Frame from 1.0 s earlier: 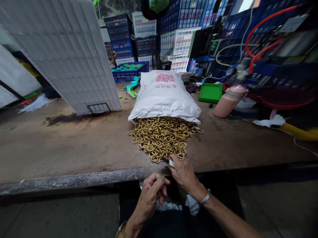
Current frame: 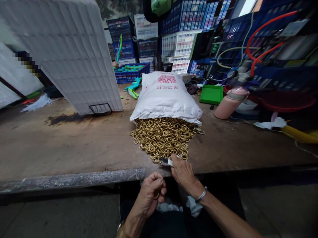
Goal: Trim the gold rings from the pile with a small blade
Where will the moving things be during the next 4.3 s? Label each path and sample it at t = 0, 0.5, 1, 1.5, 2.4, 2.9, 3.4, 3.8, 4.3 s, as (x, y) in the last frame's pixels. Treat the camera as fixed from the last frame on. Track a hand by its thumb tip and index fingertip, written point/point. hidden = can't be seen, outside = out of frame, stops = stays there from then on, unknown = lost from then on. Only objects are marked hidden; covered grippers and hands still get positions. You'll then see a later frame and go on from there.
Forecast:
small blade with white handle: (168, 162) (169, 168) (168, 172) (170, 171) (169, 173) (172, 167) (174, 166) (169, 171) (171, 169)
left hand: (164, 178)/(161, 179) (161, 175)/(160, 176) (160, 173)/(161, 175) (161, 175)/(161, 177) (159, 175)/(158, 178) (163, 178)/(166, 175) (164, 180)/(169, 179) (163, 177)/(163, 183) (164, 175)/(165, 184)
right hand: (175, 163)/(172, 162) (172, 171)/(169, 172) (163, 176)/(164, 182) (163, 176)/(166, 181) (162, 172)/(164, 180) (163, 172)/(165, 177) (164, 171)/(165, 175) (161, 172)/(164, 179) (163, 170)/(167, 180)

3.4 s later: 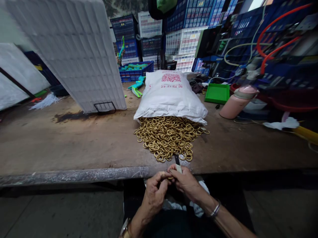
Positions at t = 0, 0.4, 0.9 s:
small blade with white handle: (178, 165) (173, 170) (175, 168)
left hand: (169, 179)/(173, 178) (167, 175)/(167, 181) (168, 174)/(169, 182)

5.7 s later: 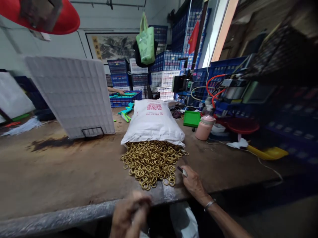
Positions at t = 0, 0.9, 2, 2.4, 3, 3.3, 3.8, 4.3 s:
small blade with white handle: (182, 171) (181, 161) (169, 154) (150, 152) (180, 164) (179, 189) (176, 188) (178, 182)
gold ring: hidden hidden hidden hidden (173, 192) (172, 192) (173, 192) (171, 182)
right hand: (187, 175)/(180, 169) (183, 163)/(177, 158) (170, 157)/(165, 152) (153, 156)/(149, 149) (176, 163)/(172, 162) (176, 189)/(177, 188) (178, 191)/(176, 189) (171, 183)/(169, 182)

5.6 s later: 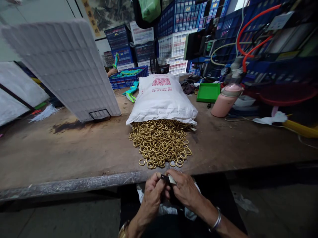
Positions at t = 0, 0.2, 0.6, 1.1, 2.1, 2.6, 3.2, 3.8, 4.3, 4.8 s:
small blade with white handle: (168, 178) (168, 179) (178, 165) (170, 165) (174, 166) (177, 174) (172, 167) (172, 167) (171, 172) (174, 166)
gold ring: (163, 180) (162, 181) (170, 186) (160, 191) (160, 182) hidden hidden hidden hidden hidden
left hand: (164, 177)/(166, 184) (165, 177)/(167, 184) (170, 185)/(172, 193) (160, 176)/(164, 185) (164, 167)/(164, 171) (166, 168)/(167, 175) (165, 170)/(167, 175) (162, 174)/(164, 169) (162, 174)/(166, 177) (162, 172)/(164, 180)
right hand: (174, 182)/(168, 182) (176, 185)/(168, 182) (184, 171)/(177, 168) (177, 168)/(173, 163) (183, 170)/(176, 165) (171, 172)/(170, 174) (164, 167)/(168, 175) (164, 171)/(166, 177) (163, 171)/(165, 178) (167, 168)/(168, 176)

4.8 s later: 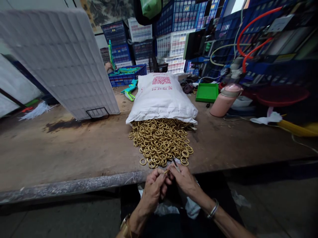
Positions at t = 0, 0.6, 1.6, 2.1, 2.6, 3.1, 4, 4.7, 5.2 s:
small blade with white handle: (176, 165) (168, 175) (183, 159) (184, 160) (178, 164) (173, 168) (172, 174) (189, 159) (182, 162)
gold ring: (166, 172) (161, 173) (166, 183) (163, 185) hidden hidden hidden hidden hidden
gold ring: hidden hidden hidden (181, 164) (167, 167) (165, 168) (166, 171) (157, 179) (158, 182)
gold ring: hidden hidden hidden hidden (183, 163) (183, 163) (183, 163) (183, 163) (176, 167)
left hand: (165, 172)/(167, 179) (165, 171)/(164, 178) (165, 174)/(167, 177) (164, 172)/(165, 179) (166, 168)/(168, 170) (166, 171)/(169, 173) (166, 170)/(166, 175) (158, 166)/(159, 172) (159, 168)/(162, 170)
right hand: (170, 167)/(170, 176) (175, 179)/(168, 175) (184, 161)/(185, 159) (183, 162)/(182, 162) (171, 163)/(172, 170) (166, 165)/(169, 172) (175, 176)/(169, 175) (187, 161)/(186, 160) (184, 164)/(184, 162)

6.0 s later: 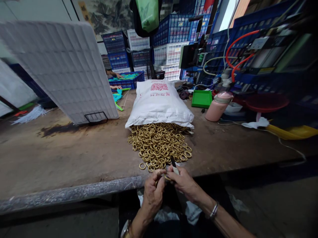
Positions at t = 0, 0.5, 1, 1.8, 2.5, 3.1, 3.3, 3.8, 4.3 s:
small blade with white handle: (174, 166) (174, 166) (173, 172) (172, 170) (173, 170) (166, 178) (166, 179) (176, 164) (169, 167)
gold ring: (167, 177) (166, 176) (164, 174) (164, 174) (163, 173) (158, 177) (158, 177) (163, 181) (149, 188)
left hand: (165, 176)/(167, 172) (163, 177)/(166, 178) (164, 174)/(166, 182) (163, 172)/(164, 182) (164, 172)/(164, 180) (163, 174)/(163, 178) (163, 174)/(163, 179) (163, 179)/(164, 184) (151, 174)/(154, 178)
right hand: (166, 172)/(170, 175) (166, 168)/(167, 176) (165, 169)/(167, 177) (166, 168)/(167, 176) (166, 167)/(168, 176) (173, 184)/(166, 180) (174, 182)/(166, 178) (181, 170)/(176, 168) (171, 168)/(170, 169)

